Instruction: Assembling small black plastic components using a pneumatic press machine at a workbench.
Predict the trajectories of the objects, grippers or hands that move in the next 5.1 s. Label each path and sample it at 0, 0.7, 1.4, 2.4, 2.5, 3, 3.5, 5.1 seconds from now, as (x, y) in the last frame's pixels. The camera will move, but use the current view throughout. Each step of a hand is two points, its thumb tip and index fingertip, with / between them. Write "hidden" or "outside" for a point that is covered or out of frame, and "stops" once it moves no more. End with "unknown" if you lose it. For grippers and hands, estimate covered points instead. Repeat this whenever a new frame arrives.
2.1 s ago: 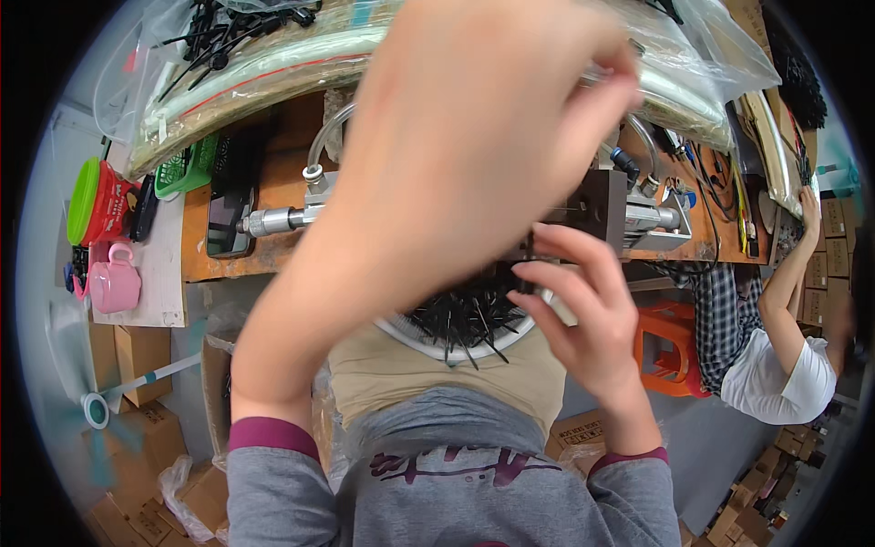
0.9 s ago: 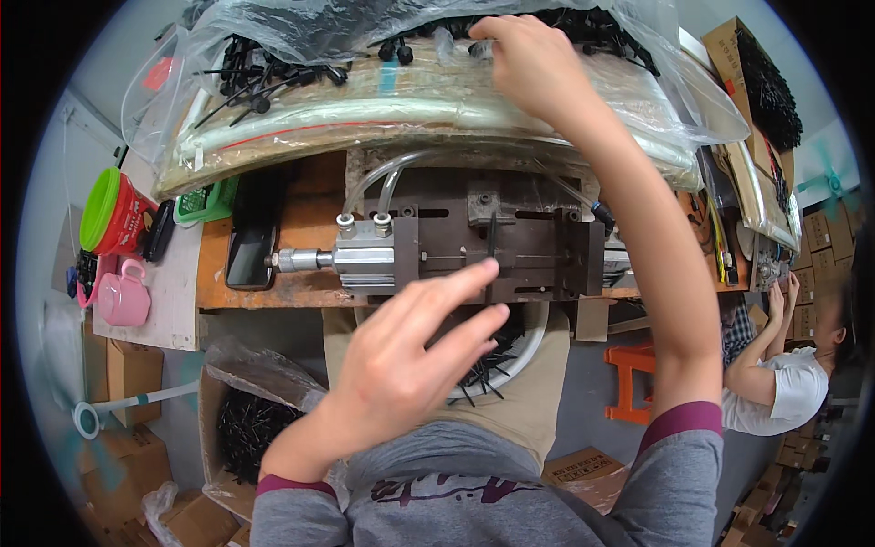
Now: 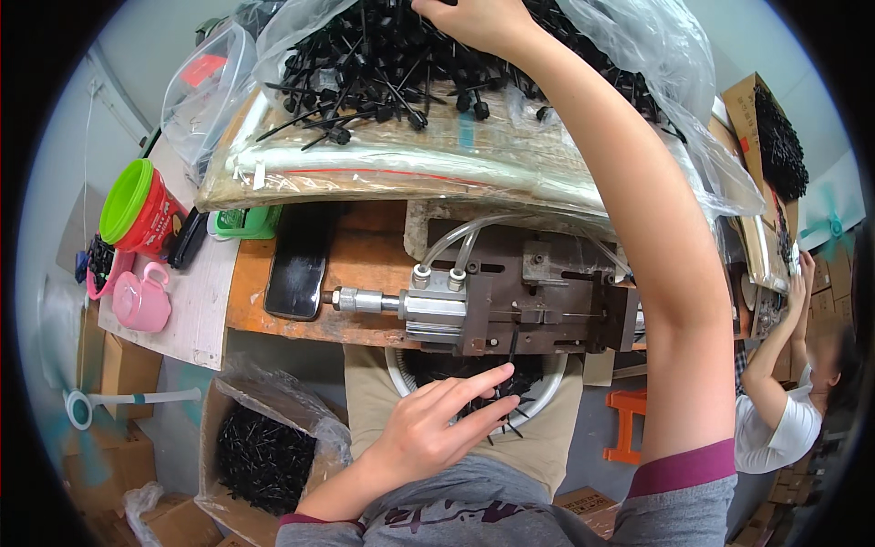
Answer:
black plastic stem with knob: (513, 347) (523, 342) (533, 336) (535, 350) (532, 350) (539, 344) (541, 351) (536, 301)
black plastic stem with knob: hidden hidden (533, 302) (512, 296) (510, 297) (519, 293) (527, 303) (608, 336)
large clear plastic bag: (629, 41) (529, 22) (468, 65) stops
left hand: (494, 422)/(512, 399) (506, 435)/(526, 413) (518, 409)/(532, 384) (520, 418)/(540, 394) (517, 417)/(536, 391) (520, 416)/(538, 392) (521, 421)/(540, 398) (524, 371)/(533, 351)
right hand: (418, 4)/outside (384, 75)/(425, 39) (529, 113)/(500, 57) (539, 319)/(538, 300) (542, 323)/(540, 301) (553, 329)/(547, 292) (560, 314)/(563, 292) (592, 368)/(608, 338)

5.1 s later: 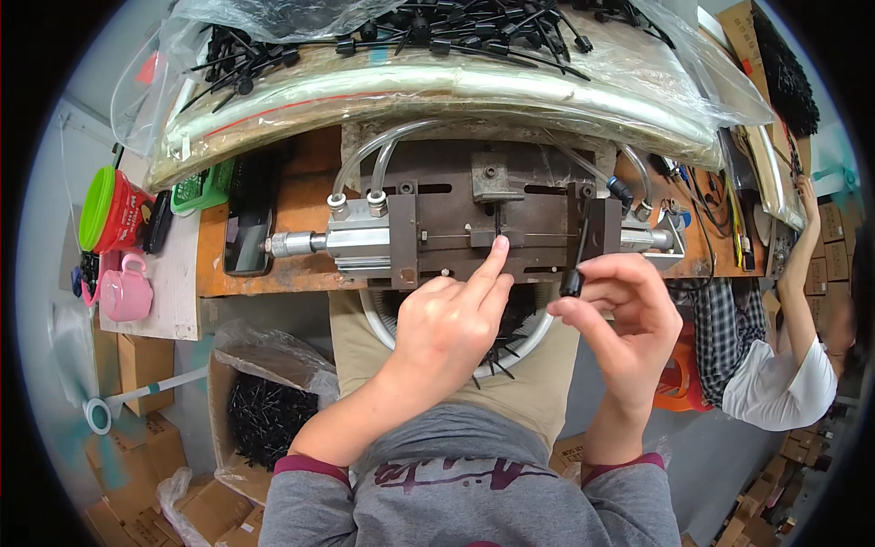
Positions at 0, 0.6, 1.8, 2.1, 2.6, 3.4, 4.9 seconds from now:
black plastic stem with knob: (578, 260) (497, 227) hidden hidden hidden hidden hidden
black plastic stem with knob: hidden (467, 42) (497, 222) (501, 220) (489, 252) (497, 229) hidden
black plastic stem with knob: hidden hidden (540, 71) (565, 87) (571, 198) (533, 260) hidden
left hand: (491, 306)/(498, 281) (459, 48)/(459, 27) (495, 309)/(498, 286) (498, 309)/(500, 278) (487, 321)/(488, 296) (498, 314)/(498, 291) (474, 407)/(465, 390)
right hand: (563, 300)/(580, 262) (503, 315)/(502, 296) (543, 76)/(559, 63) (586, 100)/(588, 80) (554, 261)/(552, 229) (532, 328)/(534, 303) (532, 44)/(530, 16)

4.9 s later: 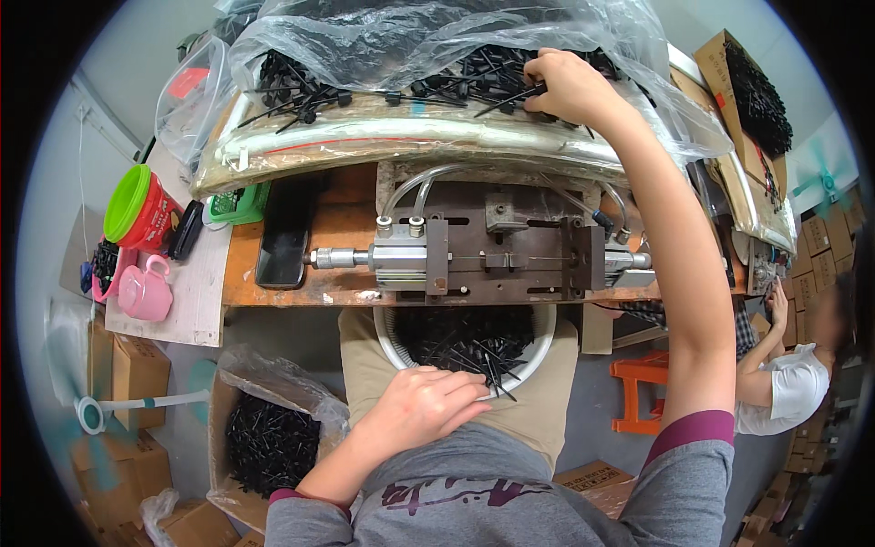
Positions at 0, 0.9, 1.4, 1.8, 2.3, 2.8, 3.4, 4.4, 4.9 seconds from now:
bunch of black plastic stems: (520, 94) (566, 40) (568, 89) (552, 247) (538, 289) (565, 309) (572, 322) (569, 323) (577, 335)
left hand: (486, 410)/(478, 395) (505, 411)/(521, 366) (524, 209)/(530, 154) (552, 273)/(540, 221) (543, 313)/(542, 266) (506, 337)/(509, 305) (503, 322)/(504, 302) (507, 320)/(506, 301) (509, 318)/(508, 298)
right hand: (532, 103)/(531, 79) (556, 49)/(550, 42) (553, 81)/(554, 71) (530, 246)/(541, 228) (505, 297)/(519, 279) (547, 311)/(552, 304) (587, 298)/(583, 296) (584, 322)/(585, 312) (581, 310)/(580, 308)

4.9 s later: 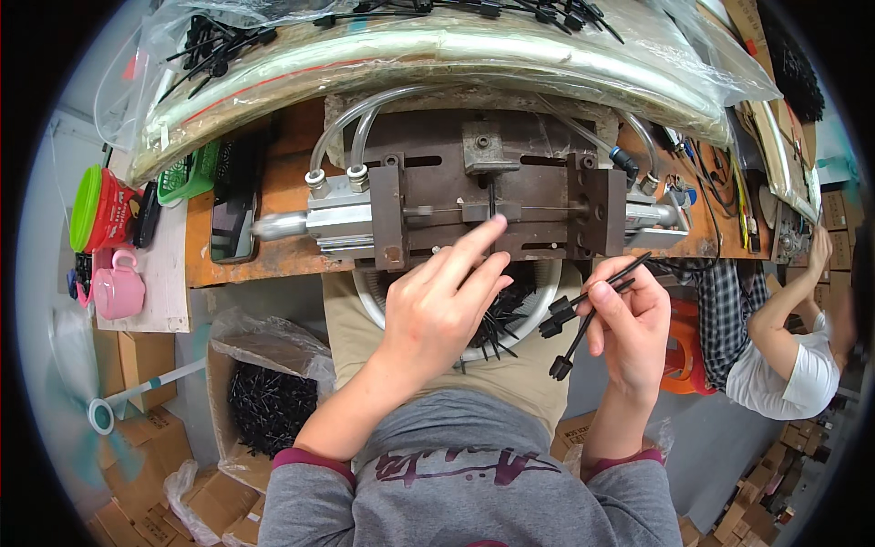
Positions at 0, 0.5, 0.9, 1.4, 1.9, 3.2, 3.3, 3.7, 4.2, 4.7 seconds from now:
bunch of black plastic stems: (585, 312) (548, 319) (553, 305) (565, 320) hidden hidden hidden hidden hidden hidden
black plastic stem with knob: hidden (526, 336) (493, 205) (493, 233) hidden hidden hidden hidden hidden hidden
black plastic stem with knob: hidden hidden hidden hidden (560, 281) (488, 206) (493, 202) (495, 192) (491, 192) hidden
bunch of black plastic stems: hidden hidden hidden hidden hidden outside outside (554, 5) (550, 24) outside
left hand: (500, 282)/(498, 258) (504, 363)/(518, 323) (488, 292)/(492, 268) (516, 366)/(541, 329) (491, 310)/(500, 282) (482, 294)/(489, 268) (488, 288)/(492, 263) (490, 284)/(492, 264) (489, 280)/(490, 263) (494, 371)/(499, 343)
right hand: (592, 281)/(590, 276) (538, 294)/(529, 281) (584, 293)/(576, 272) (583, 282)/(578, 281) (600, 264)/(582, 241) outside (537, 3)/outside (570, 14)/outside (589, 26)/(567, 11) outside

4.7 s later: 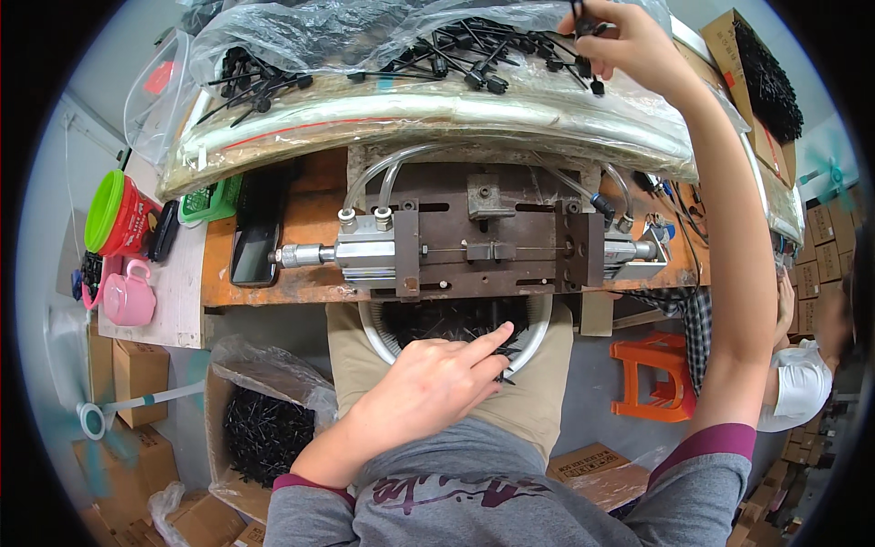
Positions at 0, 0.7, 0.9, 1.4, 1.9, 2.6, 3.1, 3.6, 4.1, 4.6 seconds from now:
bunch of black plastic stems: (585, 34) (576, 206) (595, 208) (597, 261) (595, 262) (593, 304) (624, 277) (587, 295) (594, 284) hidden
black plastic stem with knob: hidden (533, 272) (508, 273) (494, 237) (487, 297) hidden hidden hidden hidden hidden
black plastic stem with knob: hidden hidden hidden hidden (540, 330) (494, 238) hidden hidden hidden hidden
left hand: (493, 392)/(497, 366) (507, 335)/(523, 305) (498, 352)/(501, 323) (492, 316)/(496, 293) (510, 395)/(525, 363) (503, 326)/(500, 294) (499, 331)/(497, 305) (522, 345)/(527, 311) (489, 330)/(491, 309) (494, 316)/(500, 286)
right hand: (572, 47)/(576, 40) (588, 187)/(564, 188) (613, 193)/(594, 191) (614, 240)/(591, 244) (609, 239)/(589, 243) (581, 295)/(587, 276) (609, 266)/(609, 253) (579, 283)/(583, 279) (584, 279)/(580, 260) (596, 286)/(582, 271)

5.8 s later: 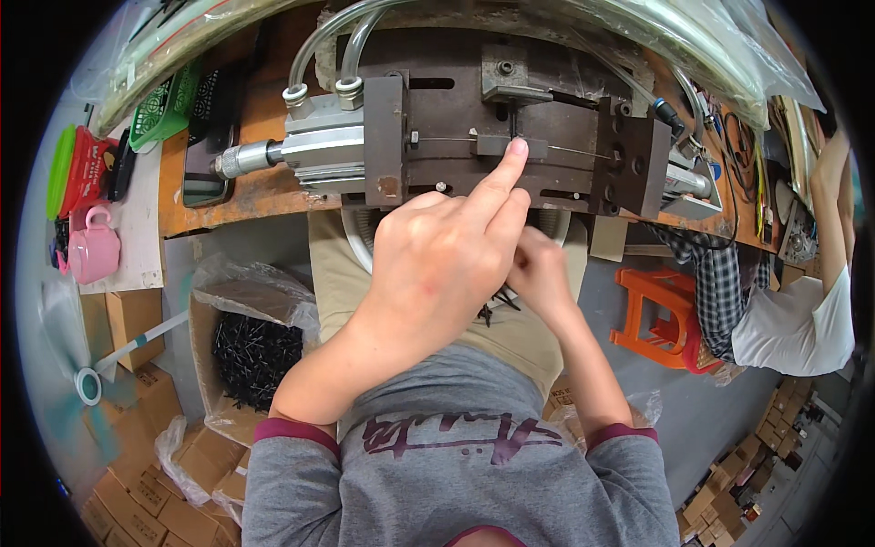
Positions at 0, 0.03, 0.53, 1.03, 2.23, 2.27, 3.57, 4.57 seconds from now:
black plastic stem with knob: (514, 124) (513, 124) (512, 202) hidden hidden hidden hidden hidden
black plastic stem with knob: hidden hidden (554, 274) (557, 290) (533, 215) (528, 194) hidden hidden
left hand: (505, 230)/(508, 202) (505, 230)/(508, 202) (517, 355)/(536, 323) (501, 372)/(520, 346) (494, 322)/(506, 292) (496, 305)/(505, 274) (519, 339)/(545, 267) (569, 131)/(604, 71)
right hand: (493, 251)/(498, 247) (500, 249)/(503, 247) (590, 236)/(553, 239) (596, 236)/(566, 246) (577, 251)/(564, 220) (577, 250)/(569, 214) outside outside/(561, 14)

